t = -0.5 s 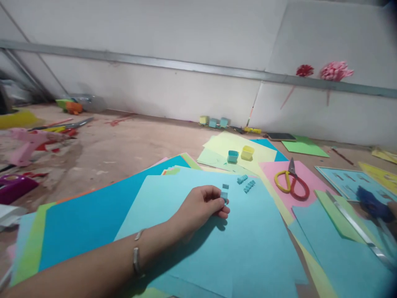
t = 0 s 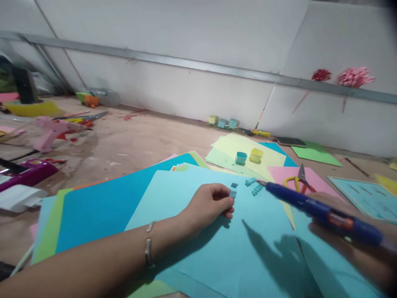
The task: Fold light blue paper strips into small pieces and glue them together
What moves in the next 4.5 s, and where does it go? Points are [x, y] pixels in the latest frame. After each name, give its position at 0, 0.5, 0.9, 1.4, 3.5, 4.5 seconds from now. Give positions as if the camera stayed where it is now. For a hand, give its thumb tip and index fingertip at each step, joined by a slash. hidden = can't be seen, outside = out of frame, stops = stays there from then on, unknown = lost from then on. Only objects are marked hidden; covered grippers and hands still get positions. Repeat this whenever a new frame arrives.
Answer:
dark blue glue gun: hidden [298, 229] [292, 228] [291, 227] hidden [355, 198]
small light blue paper box: [241, 158] [241, 158] [241, 158] [241, 158] [241, 158] [241, 189]
left hand: [237, 200]/[230, 199] [242, 203]/[231, 198] [244, 208]/[232, 200] [243, 209]/[233, 201] [239, 196]/[228, 193] [226, 195]/[235, 196]

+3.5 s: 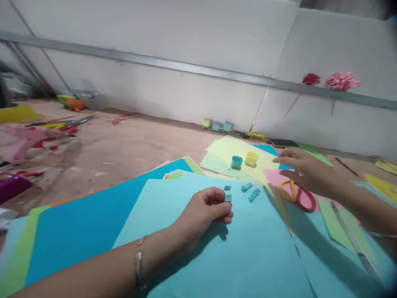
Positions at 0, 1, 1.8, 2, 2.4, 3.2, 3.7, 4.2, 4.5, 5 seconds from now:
small light blue paper box: [236, 162] [236, 198] [233, 203] [231, 203] [232, 203] [233, 196] [230, 199] [230, 198] [237, 200] [235, 202]
short folded light blue paper strip: [228, 197] [229, 198] [228, 203] [228, 204] [227, 207] [228, 204] [225, 205] hidden hidden hidden
left hand: [238, 206]/[226, 203] [224, 204]/[233, 205] [224, 202]/[234, 205] [225, 203]/[234, 208] [222, 207]/[234, 206] [221, 211]/[232, 209] [222, 220]/[237, 213] [222, 220]/[232, 212] [235, 192]/[236, 203] [240, 203]/[239, 199]

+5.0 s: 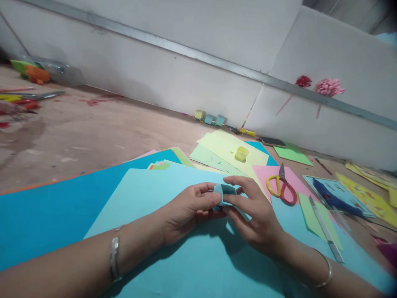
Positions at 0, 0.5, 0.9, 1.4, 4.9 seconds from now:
dark blue glue gun: [335, 200] [335, 200] [335, 200] [335, 200] [304, 270]
accordion-folded light blue paper strip: hidden hidden hidden [239, 192] [227, 226]
left hand: [230, 196]/[228, 193] [227, 190]/[225, 185] [209, 178]/[210, 175] [217, 194]/[220, 191] [237, 239]/[228, 216]
right hand: [231, 205]/[221, 201] [236, 200]/[229, 201] [228, 198]/[222, 192] [247, 188]/[238, 190] [297, 281]/[292, 272]

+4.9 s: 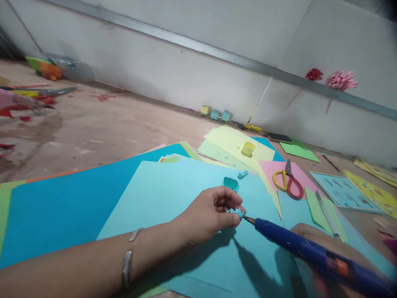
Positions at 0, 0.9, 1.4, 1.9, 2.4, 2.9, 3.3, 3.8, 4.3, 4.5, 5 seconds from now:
dark blue glue gun: [313, 254] [312, 257] [336, 219] [348, 198] [358, 199] stops
small light blue paper box: [231, 185] [231, 185] [231, 185] [231, 185] [231, 185] [229, 187] [230, 187] [230, 187] [232, 192] [231, 193] [230, 196]
accordion-folded light blue paper strip: [239, 213] [240, 216] [245, 214] [247, 210] [240, 195] [241, 169] [238, 179] hidden hidden hidden hidden
left hand: [248, 225]/[239, 205] [245, 226]/[239, 206] [253, 224]/[241, 208] [255, 209]/[240, 206] [249, 200]/[231, 196] [230, 190]/[225, 177] [224, 192]/[233, 179] [226, 196]/[233, 181] [227, 205]/[234, 183] [228, 204]/[228, 179] [220, 207]/[228, 185]
right hand: [306, 264]/[299, 257] [303, 280]/[293, 266] unknown

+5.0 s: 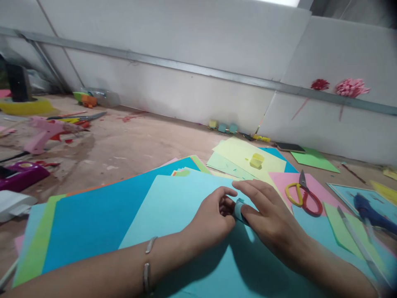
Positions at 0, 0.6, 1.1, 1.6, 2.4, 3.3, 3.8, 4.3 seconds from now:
dark blue glue gun: [373, 214] [373, 214] [373, 214] [373, 214] [373, 214] [393, 205] outside [328, 239]
small light blue paper box: [241, 211] [241, 201] [237, 201] [237, 205] [246, 225] [238, 220] [236, 219] [235, 218]
left hand: [230, 223]/[238, 199] [232, 217]/[232, 191] [227, 213]/[224, 188] [243, 220]/[239, 196] [254, 236]/[251, 212] [249, 222]/[253, 224] [246, 224]/[248, 221] [244, 220]/[247, 219]
right hand: [247, 203]/[238, 210] [249, 199]/[238, 203] [244, 199]/[238, 202] [250, 205]/[241, 212] [264, 219]/[257, 221] unknown

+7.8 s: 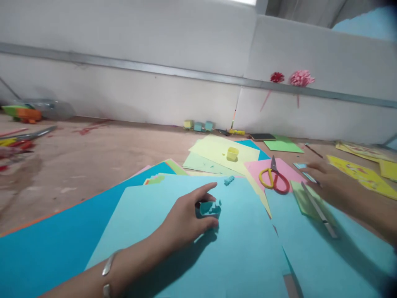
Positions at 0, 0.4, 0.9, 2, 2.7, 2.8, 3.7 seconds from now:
dark blue glue gun: [327, 181] [335, 185] stops
small light blue paper box: [209, 209] [208, 205] [225, 193] hidden hidden hidden hidden
small yellow paper box: [232, 154] [232, 154] [232, 154] [231, 161] [234, 178] [234, 179] [238, 183]
accordion-folded light blue paper strip: [216, 206] [206, 199] [220, 183] [245, 161] hidden hidden hidden
left hand: [214, 220]/[215, 185] [218, 213]/[205, 181] [217, 202]/[207, 176] [221, 164]/[228, 155] [238, 186]/[234, 175] [239, 187]/[234, 176] [235, 193]/[236, 175]

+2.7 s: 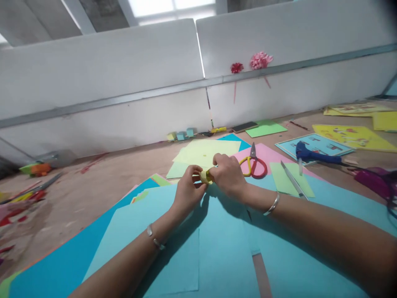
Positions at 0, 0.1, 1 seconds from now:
right hand: [213, 170]/[213, 176] [212, 170]/[212, 175] [210, 165]/[207, 169]

